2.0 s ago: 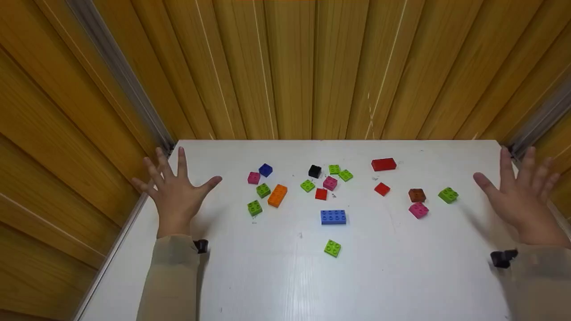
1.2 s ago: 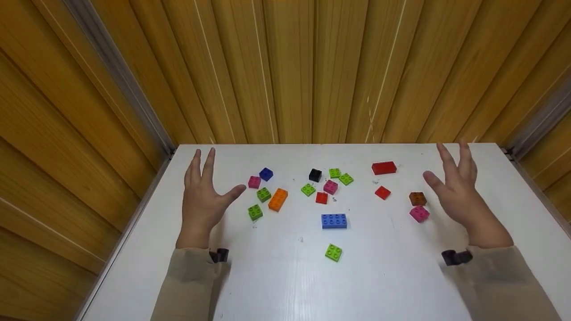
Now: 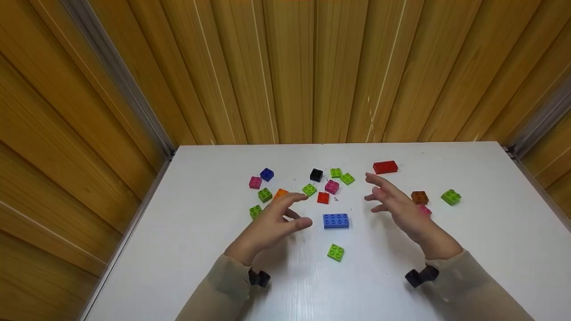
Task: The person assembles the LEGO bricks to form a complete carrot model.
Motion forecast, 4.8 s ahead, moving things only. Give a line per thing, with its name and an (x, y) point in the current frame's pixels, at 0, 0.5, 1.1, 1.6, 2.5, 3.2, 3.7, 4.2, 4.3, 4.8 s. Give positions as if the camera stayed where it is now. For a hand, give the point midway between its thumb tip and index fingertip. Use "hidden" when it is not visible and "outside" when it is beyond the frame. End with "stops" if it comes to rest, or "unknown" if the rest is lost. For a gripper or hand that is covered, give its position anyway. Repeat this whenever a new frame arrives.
long blue brick: (335, 220) (335, 220) (335, 220) (335, 221) (341, 219) (345, 241) (335, 243) stops
left hand: (317, 210) (332, 238) (336, 250) (339, 253) (334, 253) stops
right hand: (373, 184) (357, 204) (350, 220) (348, 221) (353, 222) (358, 243) (347, 245) (346, 247) (346, 247) (339, 247)

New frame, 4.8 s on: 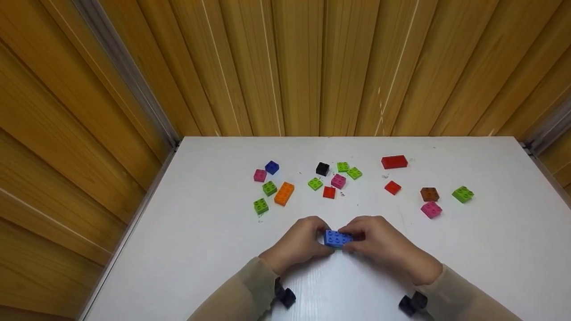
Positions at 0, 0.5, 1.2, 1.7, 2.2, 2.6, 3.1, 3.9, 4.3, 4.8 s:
long blue brick: (338, 239) (338, 239) (337, 238) (337, 238) (345, 234) (346, 232) (346, 232) (353, 218) (351, 211) (350, 210)
long orange brick: (284, 193) (284, 193) (284, 193) (284, 193) (284, 193) (284, 193) (285, 195) (296, 190) (312, 182) (325, 190)
left hand: (337, 247) (337, 247) (342, 246) (341, 245) (313, 207) (291, 201) (291, 207) (302, 202) (314, 195) (325, 201)
right hand: (344, 243) (344, 244) (343, 243) (347, 243) (352, 239) (353, 237) (353, 237) (359, 221) (357, 214) (356, 214)

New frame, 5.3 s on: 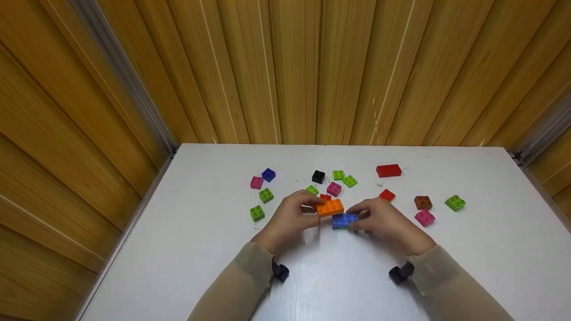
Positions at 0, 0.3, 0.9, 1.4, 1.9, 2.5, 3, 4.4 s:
left hand: (329, 214) (331, 219) (335, 221) (337, 220) (337, 221) (343, 221) stops
right hand: (350, 224) (350, 224) (350, 225) (350, 224) (349, 225) (348, 227) (347, 227) (394, 176)

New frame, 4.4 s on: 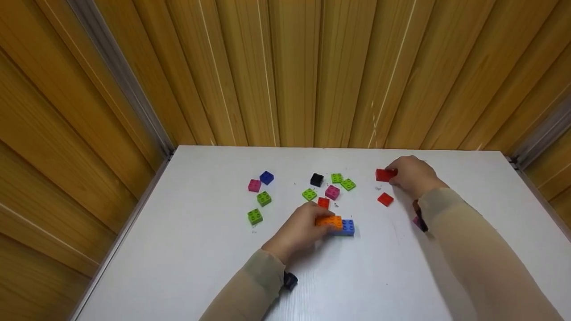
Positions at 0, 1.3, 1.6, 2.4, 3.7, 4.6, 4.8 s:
long red brick: (386, 175) (363, 210) (360, 216) (355, 222) stops
left hand: (341, 226) (341, 227) (340, 227) (341, 226) (320, 213) (261, 220) (261, 221)
right hand: (392, 180) (368, 215) (366, 220) (354, 224) stops

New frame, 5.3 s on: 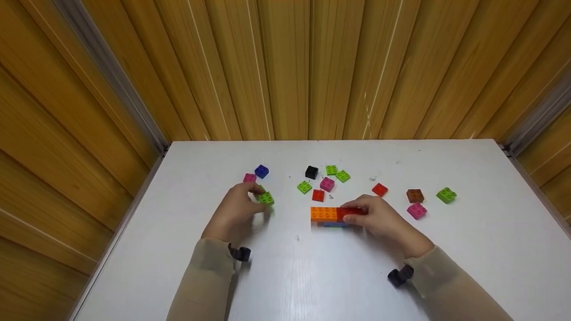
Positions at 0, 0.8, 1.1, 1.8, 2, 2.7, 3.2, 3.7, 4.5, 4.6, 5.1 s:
lime green square brick: (265, 199) (300, 194) (310, 203) (317, 209) stops
lime green square brick: (446, 194) (446, 194) (446, 194) (446, 194) (446, 194) (446, 194) (446, 195) (445, 195) (437, 186) (433, 185) (410, 183)
left hand: (271, 203) (306, 197) (317, 206) (324, 214) (325, 212) stops
right hand: (346, 216) (346, 216) (346, 216) (346, 216) (346, 216) (348, 216) (412, 182) (455, 193) (445, 188) (441, 186) (415, 185)

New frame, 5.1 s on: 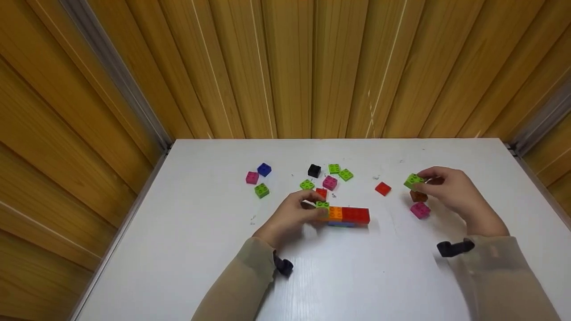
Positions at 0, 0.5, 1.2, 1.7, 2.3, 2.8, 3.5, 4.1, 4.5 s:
lime green square brick: (414, 182) (396, 189) (372, 205) (364, 209) stops
left hand: (332, 210) (331, 213) (332, 214) (333, 214) (332, 212) (330, 213) (329, 215) (306, 190) (274, 186)
right hand: (419, 184) (400, 191) (379, 209) (370, 213) (367, 215) (365, 213) stops

